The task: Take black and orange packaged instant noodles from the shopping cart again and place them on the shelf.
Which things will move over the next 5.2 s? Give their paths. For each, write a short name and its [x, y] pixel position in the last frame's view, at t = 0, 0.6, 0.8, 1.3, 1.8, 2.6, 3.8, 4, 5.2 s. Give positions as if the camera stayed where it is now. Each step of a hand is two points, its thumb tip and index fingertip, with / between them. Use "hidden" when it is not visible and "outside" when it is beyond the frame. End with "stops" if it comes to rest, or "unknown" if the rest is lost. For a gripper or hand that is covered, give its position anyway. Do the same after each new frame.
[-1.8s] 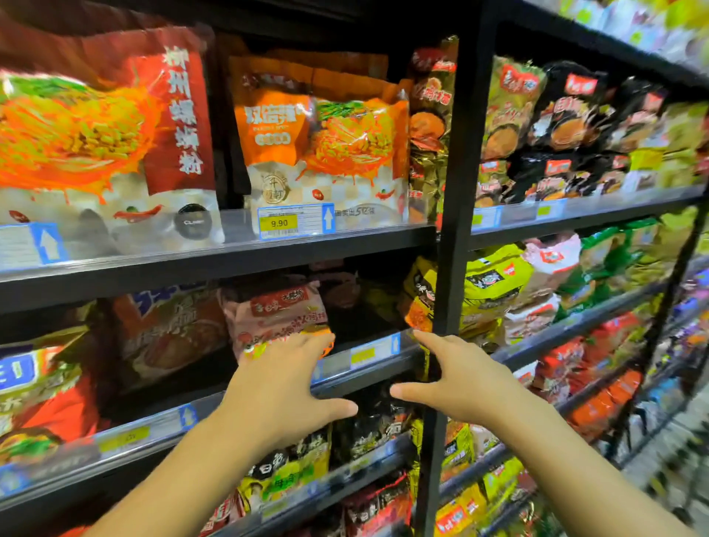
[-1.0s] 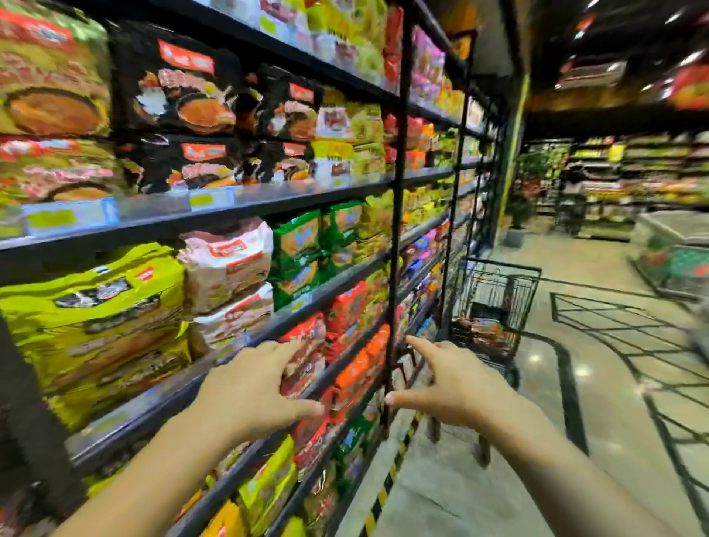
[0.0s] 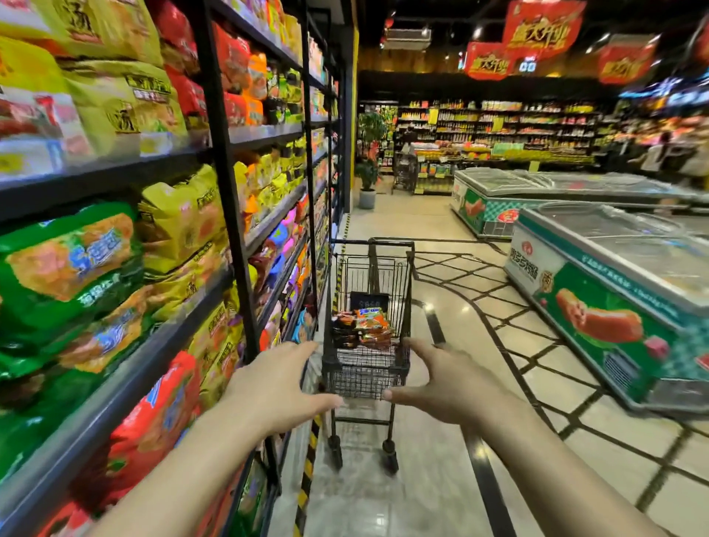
black instant noodle packet: [345, 323] [345, 323] [345, 323] [345, 323] [345, 323] [347, 322] [355, 314] [358, 296] [363, 199]
orange and green instant noodle packet: [373, 323] [373, 323] [373, 323] [373, 323] [373, 323] [372, 323] [380, 311] [384, 295] [399, 194]
left hand: [349, 394]/[325, 333] [378, 277]/[361, 255] [372, 271]/[357, 255] [355, 274]/[348, 265] [357, 292]/[350, 285] [350, 317]/[332, 314] [354, 305]/[348, 309] [355, 290]/[348, 290] [365, 201]/[356, 195]
right hand: [380, 392]/[398, 332] [395, 274]/[405, 253] [388, 266]/[396, 251] [370, 263]/[381, 255] [367, 285]/[376, 282] [368, 317]/[385, 318] [380, 305]/[384, 308] [383, 290]/[388, 292] [404, 189]/[407, 186]

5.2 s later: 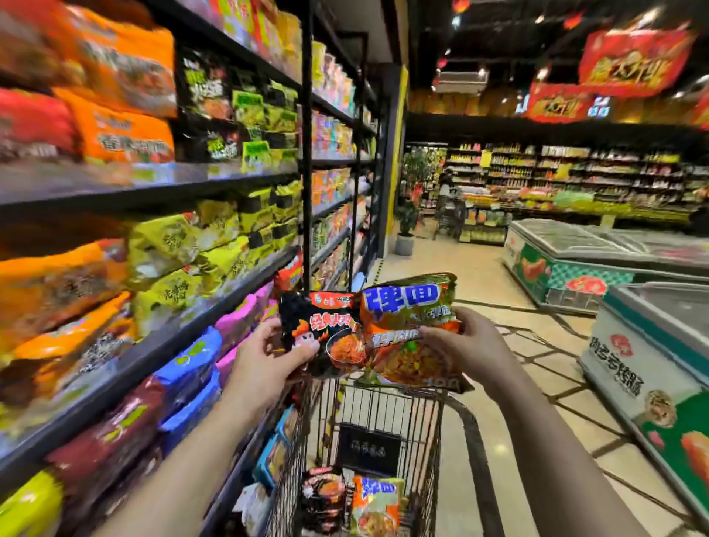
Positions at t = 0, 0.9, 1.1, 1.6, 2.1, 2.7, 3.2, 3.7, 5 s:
orange and green instant noodle packet: [410, 331] outside hidden hidden hidden hidden hidden hidden hidden
right hand: [420, 326]/[431, 313] outside unknown

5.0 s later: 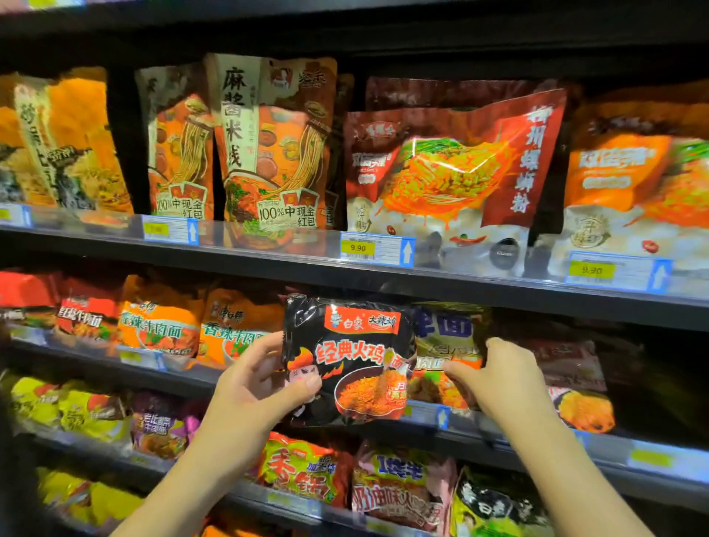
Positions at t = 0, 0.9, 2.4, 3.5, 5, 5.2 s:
black instant noodle packet: [349, 361] [563, 426] [683, 400] outside hidden hidden
orange and green instant noodle packet: [446, 354] [421, 358] [421, 358] [421, 358] hidden hidden
left hand: [314, 388]/[308, 344] [538, 443]/[511, 393] [662, 411]/[617, 392] [682, 420]/[617, 378] unknown
right hand: [441, 361]/[481, 367] [637, 454]/[634, 415] [691, 421]/outside outside unknown

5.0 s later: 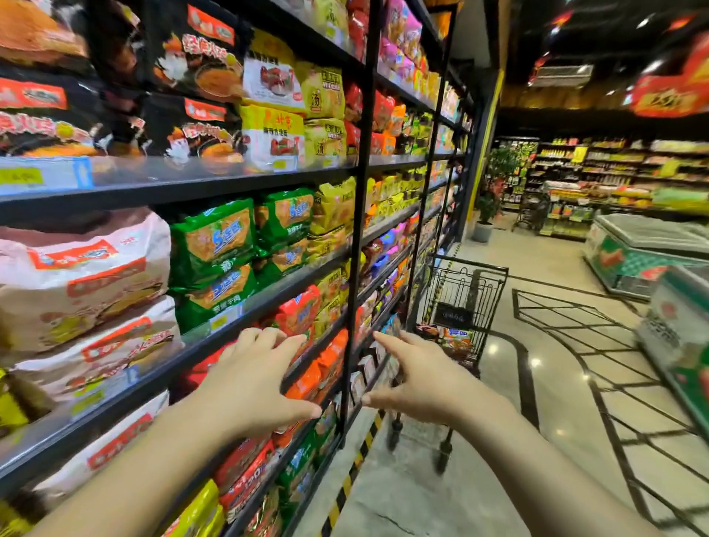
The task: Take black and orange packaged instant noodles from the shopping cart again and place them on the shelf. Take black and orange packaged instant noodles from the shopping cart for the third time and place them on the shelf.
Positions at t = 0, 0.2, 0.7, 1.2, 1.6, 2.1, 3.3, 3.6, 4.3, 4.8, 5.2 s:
black instant noodle packet: [431, 332] [431, 332] [431, 332] [431, 332] [431, 332] [431, 332] [428, 332] [431, 331] [440, 311] [450, 265] [459, 228]
orange and green instant noodle packet: [456, 339] [456, 339] [456, 339] [456, 339] [456, 339] [456, 339] [458, 338] [457, 337] [464, 313] [479, 266] [491, 230]
left hand: [327, 405]/[310, 324] [352, 346]/[342, 288] [405, 298]/[402, 265] [450, 271]/[445, 252] [451, 268]/[445, 254] [444, 281]/[439, 274] [428, 332]/[415, 328] [434, 332]/[424, 333] [439, 311]/[432, 308] [448, 267]/[442, 261] [455, 235]/[451, 225]
right hand: [359, 395]/[372, 322] [378, 342]/[393, 290] [423, 301]/[440, 270] [463, 273]/[473, 254] [462, 272]/[472, 260] [455, 283]/[465, 279] [455, 335]/[465, 347] [455, 337]/[466, 343] [464, 314]/[468, 317] [478, 266]/[484, 268] [491, 231]/[497, 231]

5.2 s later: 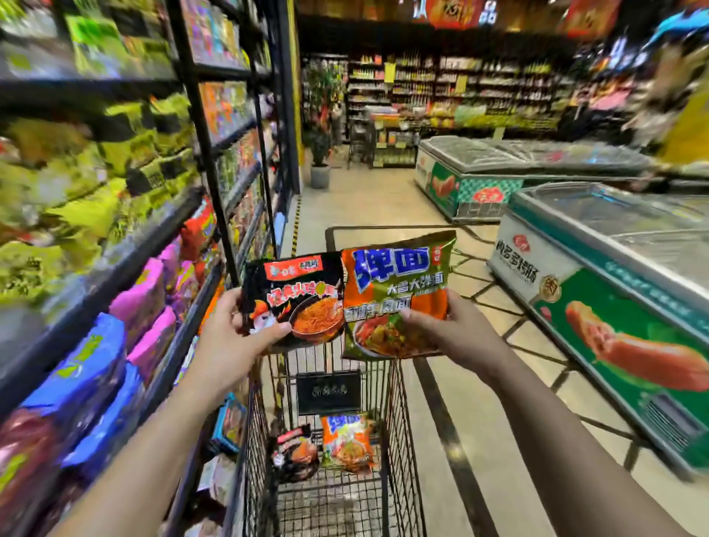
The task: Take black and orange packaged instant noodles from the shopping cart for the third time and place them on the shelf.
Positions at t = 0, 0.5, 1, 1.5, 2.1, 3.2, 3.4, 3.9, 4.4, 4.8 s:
black instant noodle packet: [296, 299] [261, 358] hidden hidden hidden hidden hidden hidden hidden hidden
orange and green instant noodle packet: [397, 296] [424, 298] hidden hidden hidden hidden hidden hidden hidden hidden
left hand: [290, 332]/[267, 298] [262, 416]/[185, 365] unknown
right hand: [402, 311]/[411, 291] [442, 318]/[434, 284] unknown

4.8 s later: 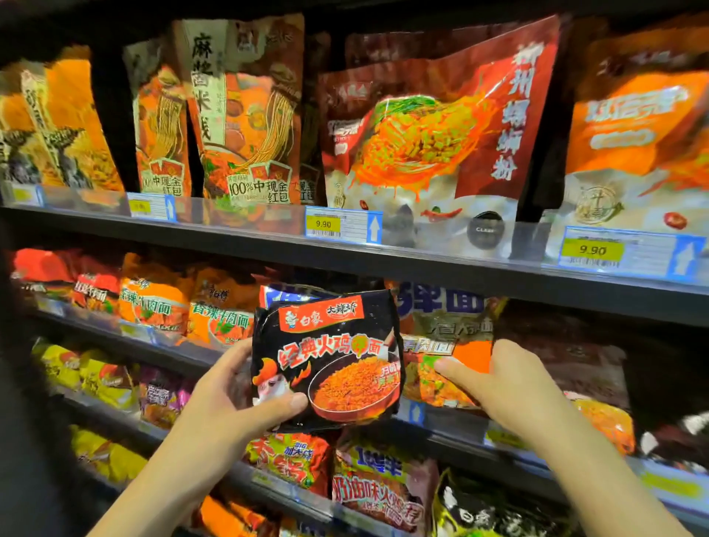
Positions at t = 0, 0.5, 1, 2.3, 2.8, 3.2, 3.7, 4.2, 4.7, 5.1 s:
black instant noodle packet: [327, 359] [291, 350] [272, 352] [303, 369] [483, 449] outside outside outside outside outside
orange and green instant noodle packet: [445, 341] [439, 344] [432, 342] [425, 342] stops
left hand: [307, 408]/[290, 344] [271, 396]/[265, 334] [246, 400]/[250, 336] [280, 415]/[287, 352] [436, 499]/[429, 399] outside/[668, 447] outside outside/[679, 393] outside/[651, 393] outside/[685, 390]
right hand: [435, 356]/[488, 376] [417, 390]/[443, 336] [401, 384]/[430, 346] [394, 420]/[417, 335] outside/[583, 427] outside outside outside outside outside

